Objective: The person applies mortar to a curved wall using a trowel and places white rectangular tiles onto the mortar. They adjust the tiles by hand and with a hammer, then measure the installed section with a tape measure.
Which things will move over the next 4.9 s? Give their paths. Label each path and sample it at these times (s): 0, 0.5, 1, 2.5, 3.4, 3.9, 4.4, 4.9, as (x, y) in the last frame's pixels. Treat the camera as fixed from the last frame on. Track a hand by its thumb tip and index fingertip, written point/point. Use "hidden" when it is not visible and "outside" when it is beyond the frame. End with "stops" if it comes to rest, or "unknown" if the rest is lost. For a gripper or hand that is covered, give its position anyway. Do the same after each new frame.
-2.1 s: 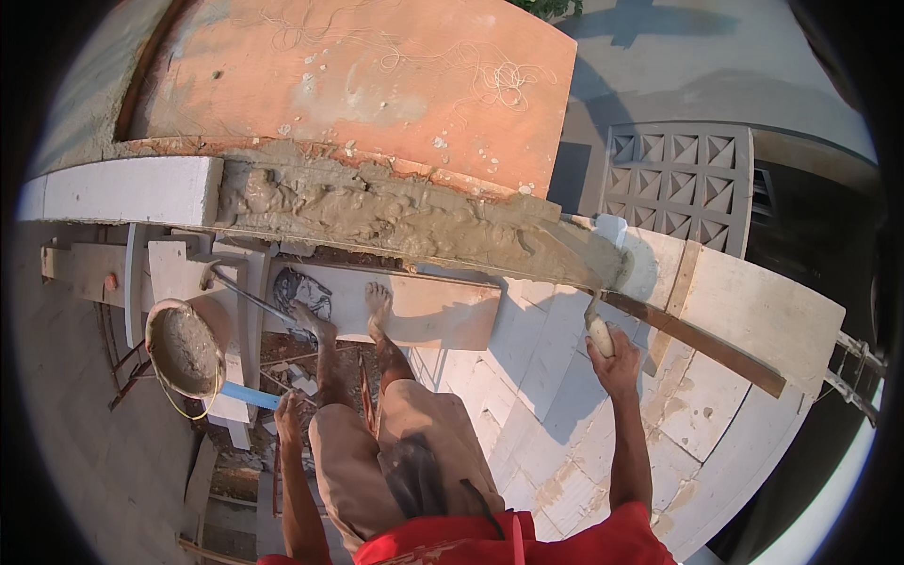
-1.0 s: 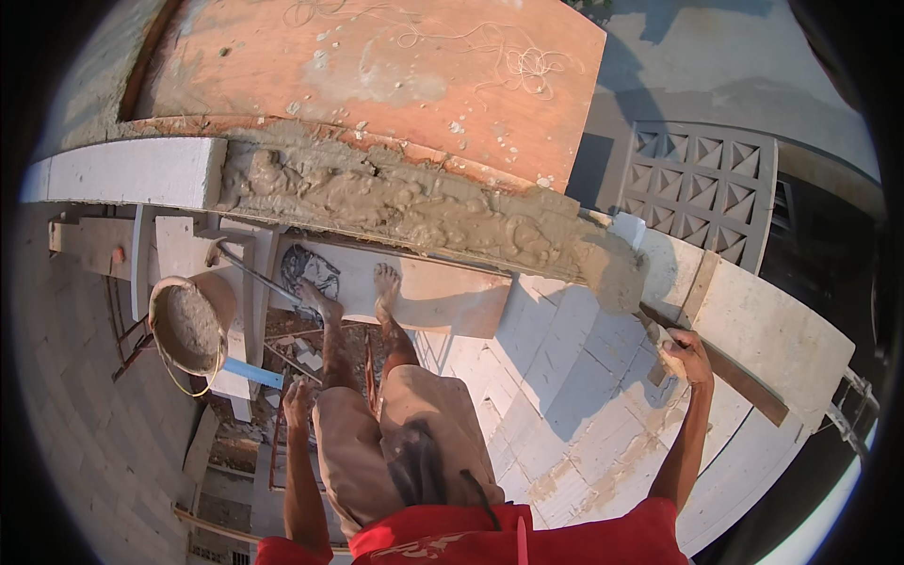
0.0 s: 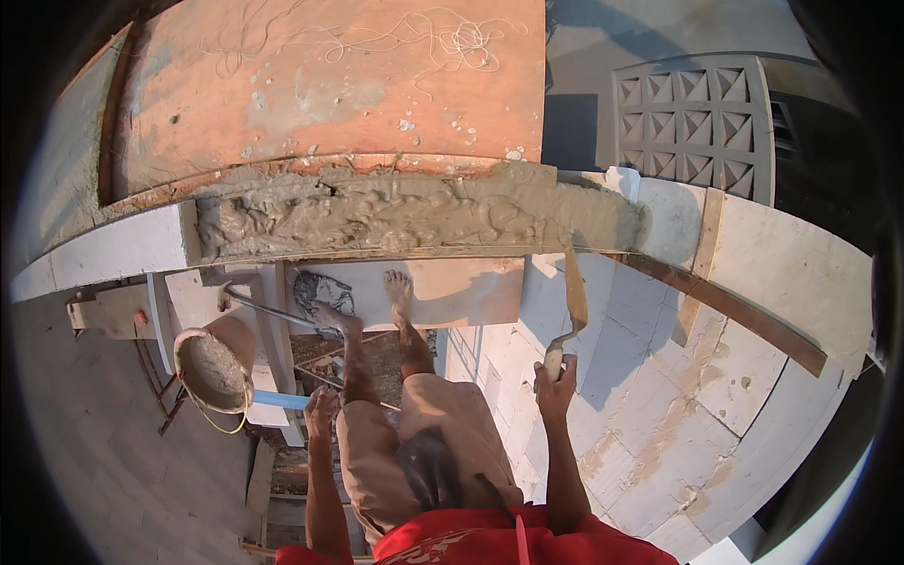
wooden-handled mortar trowel: (573, 314) (553, 295) (519, 304) (199, 313) stops
mortar bucket with yellow handle: (216, 367) (216, 367) (216, 367) (216, 367) (178, 387) (158, 360) (173, 341) (185, 325)
left hand: (321, 391)/(326, 386) (323, 393)/(327, 389) (322, 391)/(326, 387) (281, 421)/(288, 417) (155, 417)/(168, 420) (134, 385)/(148, 386) (150, 367)/(162, 359) (230, 366)/(232, 365)
right hand: (540, 367)/(553, 364) (519, 328)/(533, 328) (488, 339)/(507, 339) (285, 343)/(290, 327) (376, 344)/(384, 351) (369, 345)/(375, 350) (291, 337)/(303, 337) (128, 301)/(138, 295)

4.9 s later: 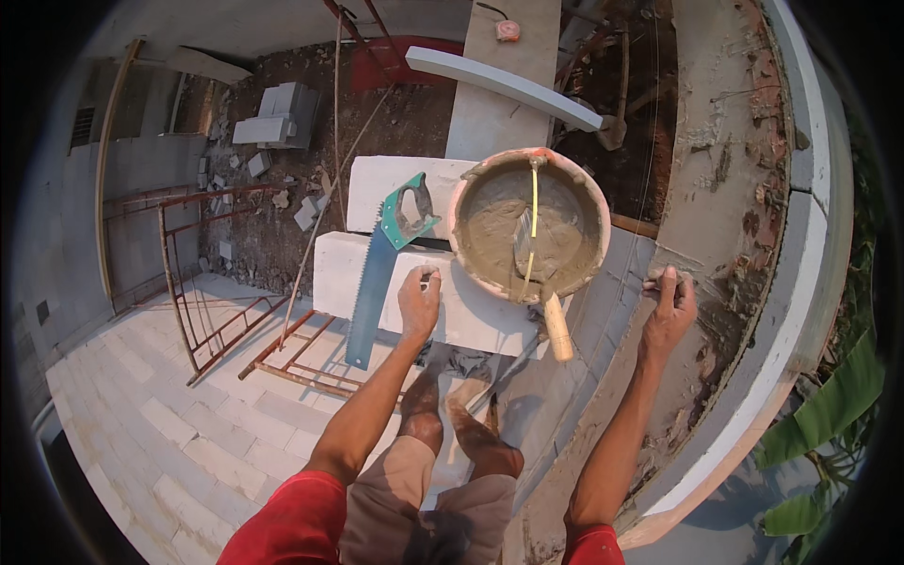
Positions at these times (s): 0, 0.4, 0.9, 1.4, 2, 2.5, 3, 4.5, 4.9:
long white rectangular block: (506, 83) (506, 83) (506, 86) (505, 81) (505, 77) (504, 79) (470, 59) outside outside
left hand: (437, 275)/(434, 269) (455, 270)/(451, 245) (455, 278)/(450, 252) (458, 285)/(453, 258) (459, 283)/(453, 255) (460, 282)/(454, 252) (468, 270)/(457, 244) (415, 549)/(492, 539) unknown
right hand: (671, 268)/(657, 276) (616, 181)/(630, 179) (588, 139)/(605, 111) (587, 131)/(604, 103) (590, 133)/(602, 105) (597, 123)/(602, 107) (516, 47)/(513, 21) unknown

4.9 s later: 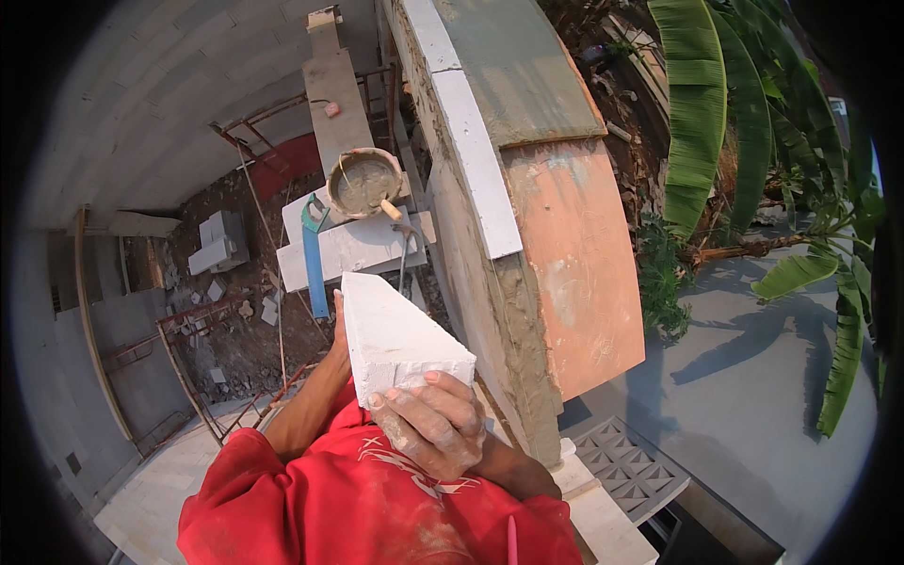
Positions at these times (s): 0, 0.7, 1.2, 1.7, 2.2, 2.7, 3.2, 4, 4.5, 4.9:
wooden-handled mortar trowel: (384, 202) (384, 202) (384, 202) (384, 202) (384, 202) (384, 202) (384, 202) (383, 198) (399, 199) (412, 188)
long white rectangular block: (398, 339) (414, 364) (458, 376) (523, 310) (557, 325) (446, 325) (310, 263) (341, 231) (348, 221) (347, 221)
right hand: (383, 413)/(377, 407) (387, 446)/(381, 437) (479, 479)/(500, 444) (496, 394)/(539, 346) (528, 379)/(570, 354) (455, 394)/(478, 353) (406, 228)/(419, 224) (389, 207)/(397, 199) (413, 213)/(420, 216) (422, 229)/(433, 212)

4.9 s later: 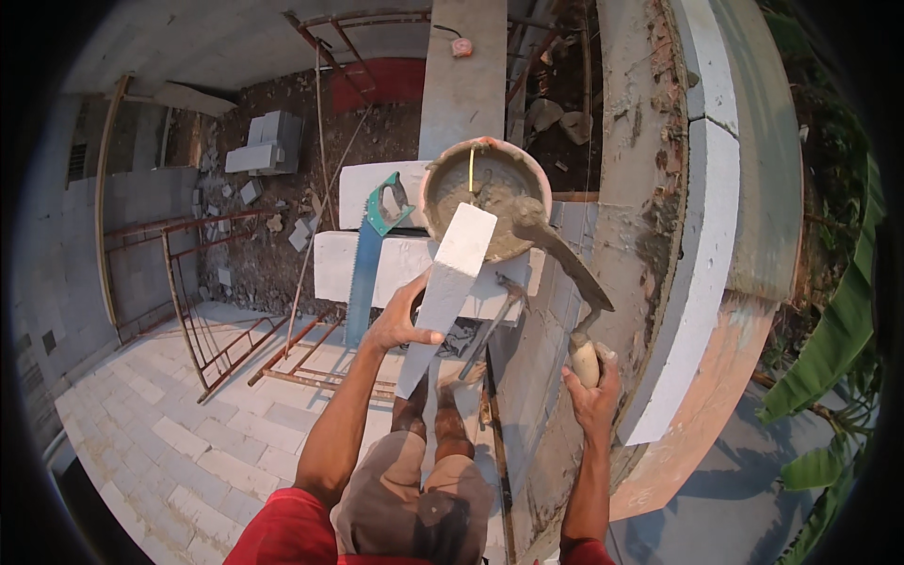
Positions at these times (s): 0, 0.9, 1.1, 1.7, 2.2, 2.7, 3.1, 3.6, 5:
wooden-handled mortar trowel: (579, 290) (573, 298) (566, 324) (583, 312) (498, 249) stops
long white rectangular block: (446, 290) (450, 316) (450, 314) (438, 320) (402, 312) (445, 382) (610, 499) (589, 487) (597, 479)
left hand: (441, 341)/(439, 268) (443, 361)/(448, 283) (441, 359)/(446, 282) (431, 360)/(436, 280) (394, 374)/(404, 313) (440, 450)/(433, 388) (557, 551)/(578, 491) (537, 493)/(547, 463) (640, 438)/(663, 422)
right hand: (564, 368)/(590, 345) (606, 380)/(619, 352) (618, 400)/(623, 374) (589, 382)/(608, 361) (493, 305)/(521, 286) (452, 494)/(530, 477) (544, 558)/(588, 556) (552, 526)/(585, 517) (558, 510)/(590, 498)

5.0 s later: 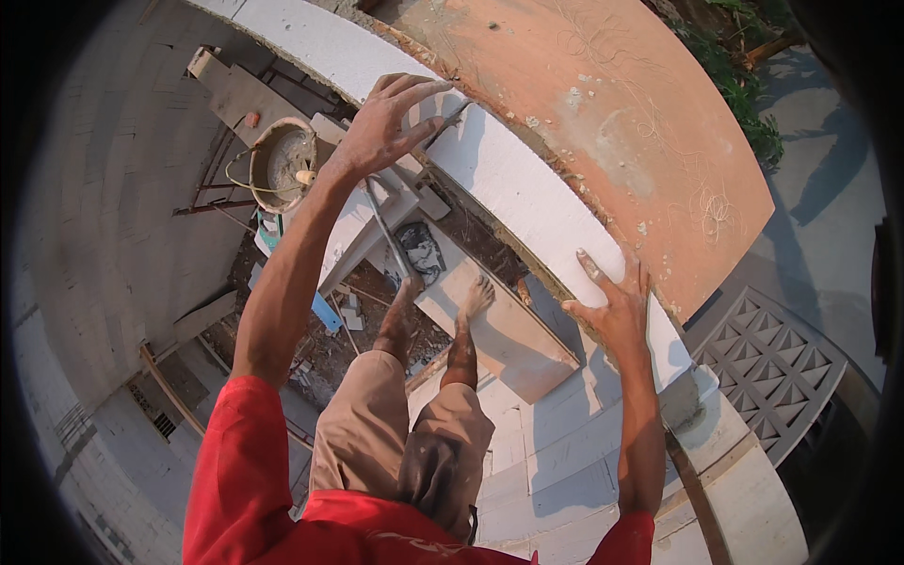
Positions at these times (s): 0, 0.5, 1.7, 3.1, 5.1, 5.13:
long white rectangular block: (565, 226) (577, 249) (582, 273) (555, 246) (572, 254) (576, 252)
left hand: (444, 125)/(448, 87) (439, 155)/(466, 96) (424, 135)/(456, 92) (434, 139)/(462, 93) (441, 142)/(458, 81) (442, 142)/(455, 78)
right hand: (574, 309)/(584, 257) (652, 339)/(671, 312) (648, 372)/(677, 363) (628, 291)/(613, 312) (658, 374)/(664, 381) (659, 374)/(665, 383)

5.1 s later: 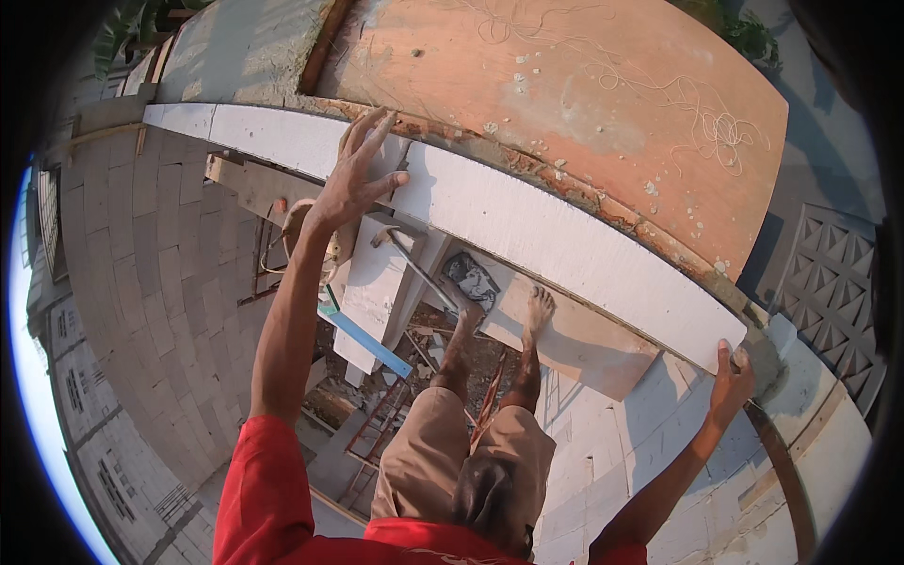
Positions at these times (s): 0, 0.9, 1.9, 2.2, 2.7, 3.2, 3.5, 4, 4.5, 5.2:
left hand: (409, 182)/(395, 119) (406, 201)/(422, 132) (412, 198)/(426, 134) (423, 210)/(409, 150) (392, 426)/(387, 414) (371, 442)/(362, 429) (248, 443)/(263, 407) (253, 532)/(257, 481) (286, 478)/(315, 450) (254, 422)/(266, 403)
right hand: (723, 342)/(736, 347) (750, 349)/(748, 349) (751, 346)/(747, 341) (706, 403)/(704, 394) (574, 367)/(587, 373) (329, 407)/(326, 390) (253, 517)/(217, 487) (231, 531)/(226, 456) (462, 421)/(476, 387) (537, 330)/(546, 323)

